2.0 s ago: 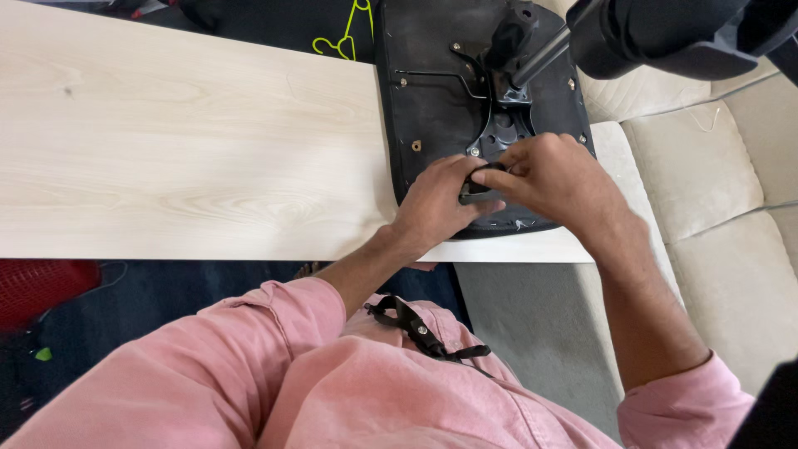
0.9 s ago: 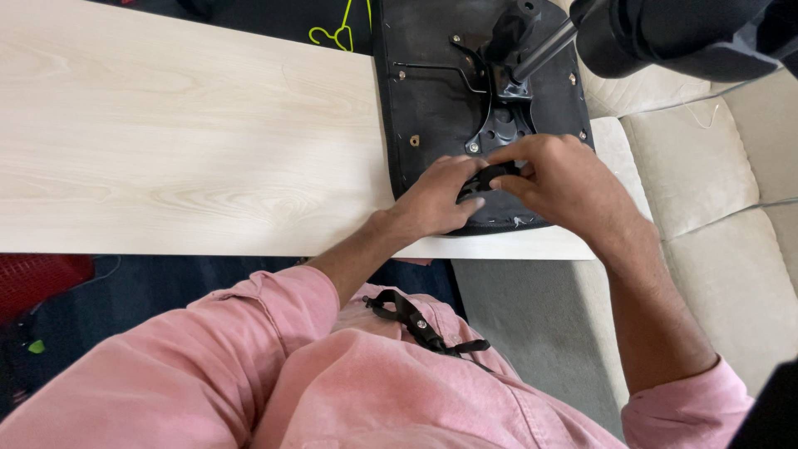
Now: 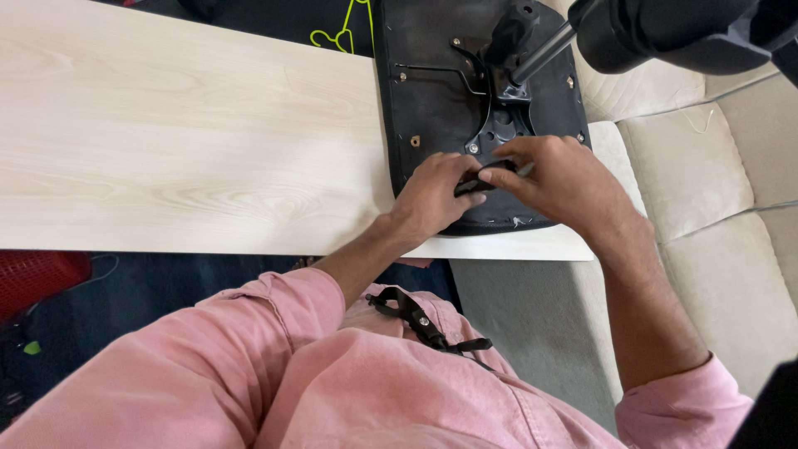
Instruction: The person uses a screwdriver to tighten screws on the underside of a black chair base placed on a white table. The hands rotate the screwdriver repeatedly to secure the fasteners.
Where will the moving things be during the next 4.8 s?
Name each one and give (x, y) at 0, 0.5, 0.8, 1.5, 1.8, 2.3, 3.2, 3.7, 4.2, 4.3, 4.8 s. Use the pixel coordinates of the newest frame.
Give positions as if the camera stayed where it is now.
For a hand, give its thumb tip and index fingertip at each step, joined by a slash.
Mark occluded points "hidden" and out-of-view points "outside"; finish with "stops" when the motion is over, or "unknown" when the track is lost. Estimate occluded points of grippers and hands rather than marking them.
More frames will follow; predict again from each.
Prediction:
black-handled screwdriver: (486, 176) (487, 176) (488, 172) (480, 173) (470, 181) (473, 170) (476, 172) (482, 175) stops
left hand: (482, 198)/(477, 176) (481, 196)/(485, 171) (479, 195)/(480, 167) (474, 197)/(464, 184) (459, 211)/(448, 203) (470, 198)/(458, 178) (478, 206)/(457, 180) (481, 200)/(480, 169) (474, 198)/(461, 177) (477, 202)/(465, 172) (478, 196)/(472, 173)
right hand: (491, 178)/(501, 155) (489, 194)/(482, 159) (492, 182)/(496, 155) (485, 160)/(505, 166) (473, 172)/(483, 160) (473, 188)/(480, 152) (482, 176)/(491, 153) (487, 177)/(469, 156) (487, 173)/(501, 147) (486, 180)/(491, 158) (484, 177)/(471, 141)

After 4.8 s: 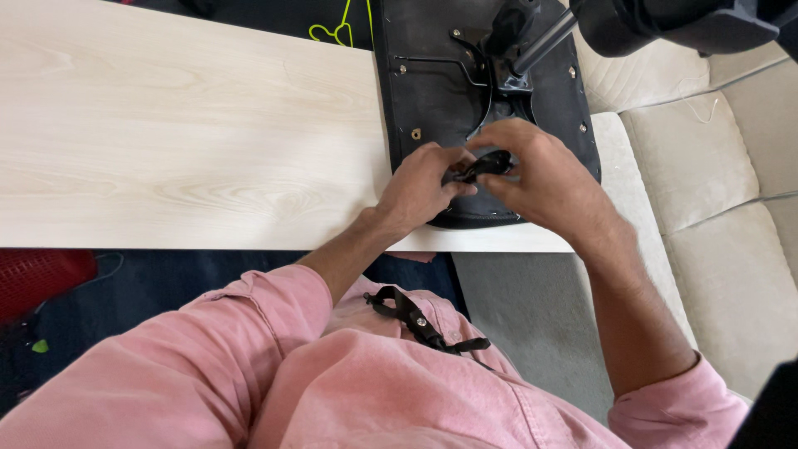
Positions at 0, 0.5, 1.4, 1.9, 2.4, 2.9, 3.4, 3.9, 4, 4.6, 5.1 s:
black-handled screwdriver: (483, 166) (484, 170) (486, 167) (474, 170) (479, 171) (490, 166) (481, 171) (484, 173) (476, 178) (464, 179) (469, 182)
left hand: (478, 193)/(472, 170) (483, 201)/(470, 167) (478, 190)/(481, 160) (476, 192)/(476, 158) (475, 191)/(468, 171) (477, 192)/(486, 162) (479, 197)/(483, 169) (471, 201)/(465, 184) (460, 201)/(447, 195) (423, 205)/(431, 199) (446, 204)/(428, 212)
right hand: (482, 173)/(469, 137) (493, 183)/(492, 164) (469, 178)/(471, 132) (474, 179)/(478, 154) (487, 166)/(508, 152) (487, 172)/(488, 137) (476, 170)/(482, 146) (494, 180)/(497, 158) (488, 171)/(504, 163) (469, 199)/(477, 151) (472, 172)/(506, 192)

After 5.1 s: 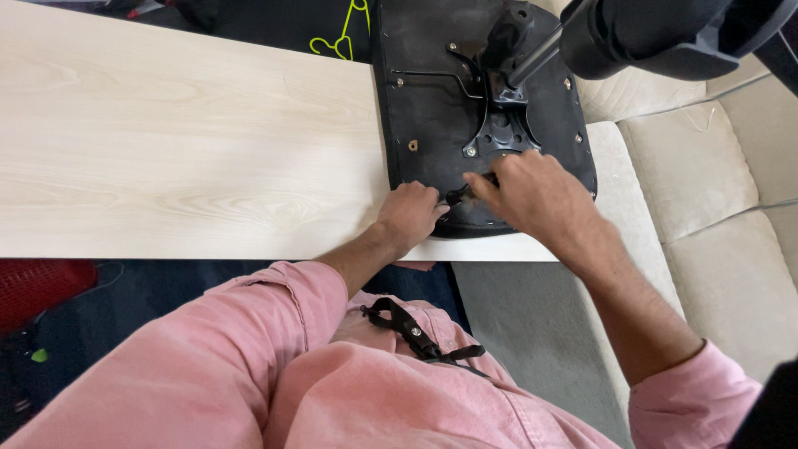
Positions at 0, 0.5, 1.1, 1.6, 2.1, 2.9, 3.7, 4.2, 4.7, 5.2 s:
black-handled screwdriver: (469, 190) (467, 184) (465, 185) (481, 176) (487, 183) (482, 185) (478, 183) (493, 186) (486, 186) (486, 176)
left hand: (447, 211)/(429, 219) (432, 212)/(432, 207) (443, 204)/(435, 206) (479, 211)/(468, 180) (486, 202)/(476, 176) (470, 204)/(476, 187) (497, 187)/(498, 178) (496, 198)/(489, 175) (495, 206)/(485, 180) (479, 195)/(481, 173)
right hand: (472, 181)/(505, 199) (472, 196)/(466, 157) (475, 166)/(494, 181) (501, 185)/(492, 154) (513, 191)/(503, 169) (486, 190)/(486, 164) (472, 175)/(484, 166) (467, 184)/(486, 156) (481, 202)/(473, 168) (483, 187)/(478, 157)

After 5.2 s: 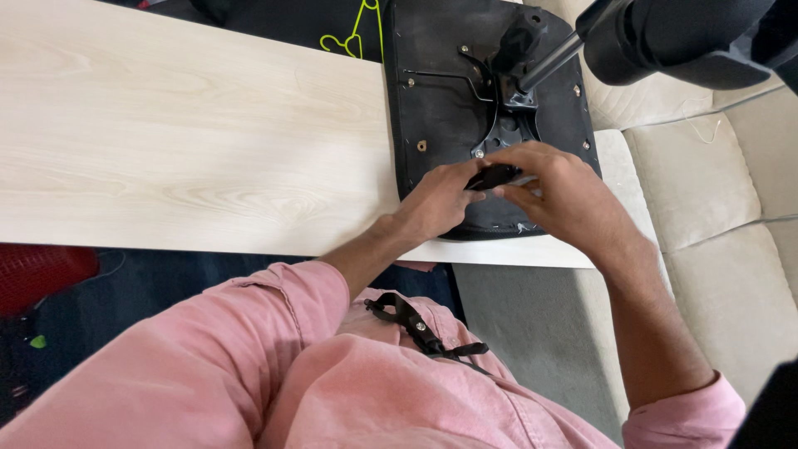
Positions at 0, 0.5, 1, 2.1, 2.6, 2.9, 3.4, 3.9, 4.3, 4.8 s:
left hand: (484, 196)/(486, 174) (498, 210)/(498, 166) (482, 196)/(486, 175) (487, 193)/(485, 172) (485, 196)/(484, 178) (490, 194)/(487, 173) (489, 198)/(495, 168) (492, 209)/(486, 171) (489, 202)/(482, 174) (485, 191)/(488, 159)
right hand: (490, 189)/(486, 159) (492, 184)/(502, 171) (488, 191)/(499, 156) (492, 177)/(505, 151) (493, 185)/(496, 153) (493, 184)/(509, 153) (502, 188)/(498, 162) (499, 180)/(512, 168) (498, 176)/(509, 166) (492, 188)/(501, 150)

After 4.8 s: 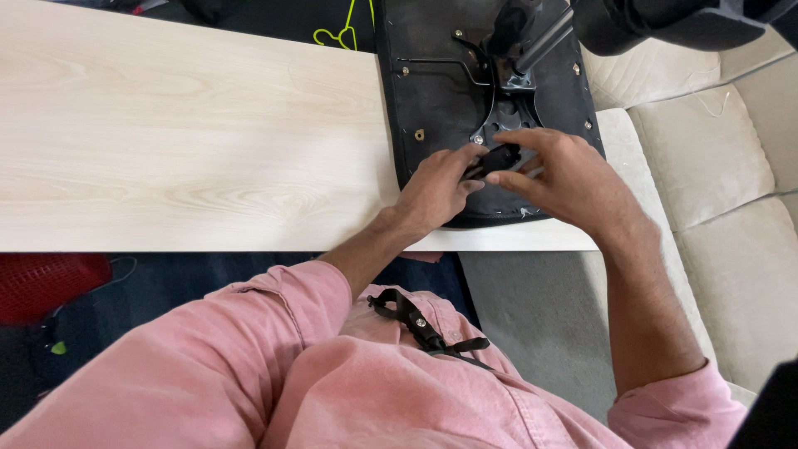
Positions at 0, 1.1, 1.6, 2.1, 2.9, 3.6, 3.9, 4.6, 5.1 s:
left hand: (485, 183)/(486, 150) (488, 186)/(477, 166) (487, 188)/(483, 162) (492, 186)/(483, 165) (495, 184)/(491, 155) (488, 190)/(482, 161) (496, 194)/(489, 146) (484, 189)/(483, 166) (490, 199)/(488, 162)
right hand: (489, 178)/(497, 140) (505, 175)/(497, 145) (498, 170)/(498, 141) (499, 158)/(511, 142) (497, 171)/(499, 140) (495, 161)/(508, 149) (496, 173)/(491, 153) (489, 176)/(482, 147) (501, 168)/(510, 154)

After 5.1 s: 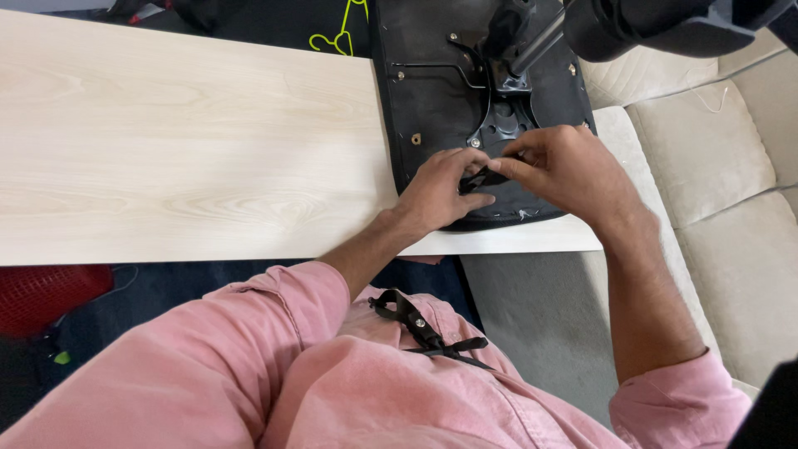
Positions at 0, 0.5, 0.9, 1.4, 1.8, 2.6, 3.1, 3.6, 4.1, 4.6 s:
black-handled screwdriver: (489, 175) (496, 162) (489, 166) (483, 167) (480, 158) (484, 160) (477, 171) (476, 165) (482, 173) (484, 178)
left hand: (490, 200)/(487, 163) (487, 185)/(490, 156) (478, 190)/(482, 172) (481, 195)/(483, 170) (477, 184)/(465, 167) (486, 192)/(465, 168) (492, 200)/(461, 170) (486, 186)/(482, 161) (488, 193)/(489, 165) (483, 195)/(471, 174)
right hand: (500, 168)/(510, 154) (491, 172)/(493, 137) (488, 167)/(508, 147) (486, 170)/(488, 156) (478, 176)/(485, 140) (490, 169)/(497, 147) (491, 181)/(467, 167) (464, 171)/(458, 137) (485, 174)/(482, 152) (497, 167)/(504, 155)

